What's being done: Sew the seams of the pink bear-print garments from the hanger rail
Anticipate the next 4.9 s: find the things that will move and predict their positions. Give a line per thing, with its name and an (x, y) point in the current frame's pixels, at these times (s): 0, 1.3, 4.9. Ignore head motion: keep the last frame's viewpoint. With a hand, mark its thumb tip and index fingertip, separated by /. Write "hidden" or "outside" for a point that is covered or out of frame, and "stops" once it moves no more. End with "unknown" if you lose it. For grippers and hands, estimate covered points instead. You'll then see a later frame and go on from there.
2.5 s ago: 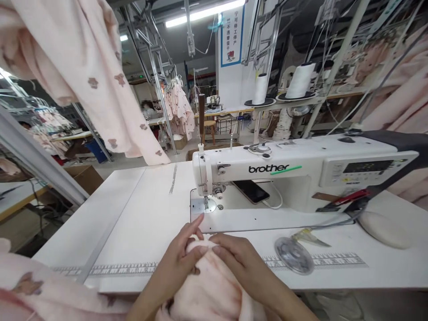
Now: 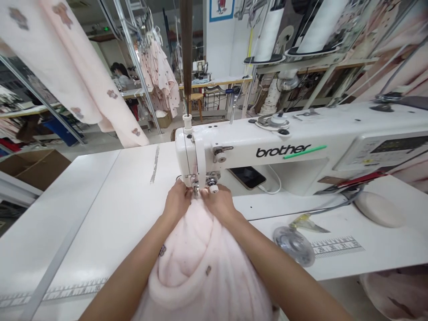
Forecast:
pink bear-print garment: (197, 267) (198, 256) hidden

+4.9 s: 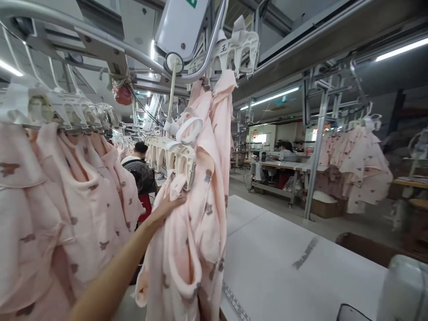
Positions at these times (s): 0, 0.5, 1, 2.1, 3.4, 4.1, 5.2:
pink bear-print garment: (173, 254) (135, 244) (189, 211) outside outside outside outside
left hand: (185, 197)/(184, 187) (149, 185)/(144, 182) (255, 76)/(254, 108) outside outside outside outside

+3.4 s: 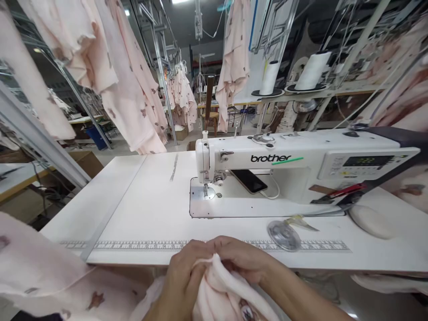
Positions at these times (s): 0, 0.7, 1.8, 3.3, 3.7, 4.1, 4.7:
pink bear-print garment: (217, 294) (213, 283) (215, 241) (215, 239) (214, 240) (213, 236) (212, 234)
left hand: (201, 258)/(211, 260) (205, 241)/(212, 226) (203, 191)/(204, 195) (202, 188)/(203, 189) (201, 187)/(203, 186) (199, 188)/(201, 190) (200, 189)/(201, 190)
right hand: (208, 259)/(212, 260) (216, 239)/(210, 252) (214, 192)/(214, 195) (212, 188)/(215, 192) (214, 188)/(214, 192) (214, 186)/(213, 189) (219, 184)/(215, 186)

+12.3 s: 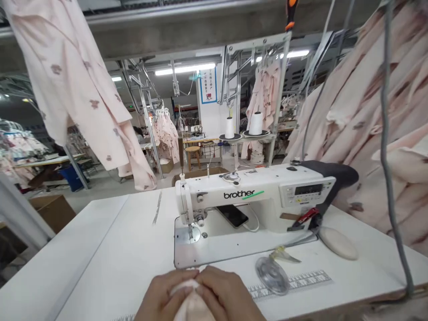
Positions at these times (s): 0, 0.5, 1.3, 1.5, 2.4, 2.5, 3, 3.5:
pink bear-print garment: (193, 306) (193, 303) (196, 297) (196, 283) (195, 293) (195, 297) (194, 290) (194, 290)
left hand: (190, 284)/(196, 275) (189, 240)/(193, 242) (189, 231)/(190, 235) (188, 232)/(190, 232) (186, 230)/(187, 230) (186, 229)/(187, 229) (187, 228)/(189, 229) (187, 231)/(188, 234)
right hand: (199, 285)/(191, 291) (199, 241)/(198, 245) (201, 234)/(201, 237) (203, 233)/(201, 236) (202, 231)/(201, 235) (202, 231)/(201, 234) (201, 226)/(200, 232) (203, 222)/(201, 230)

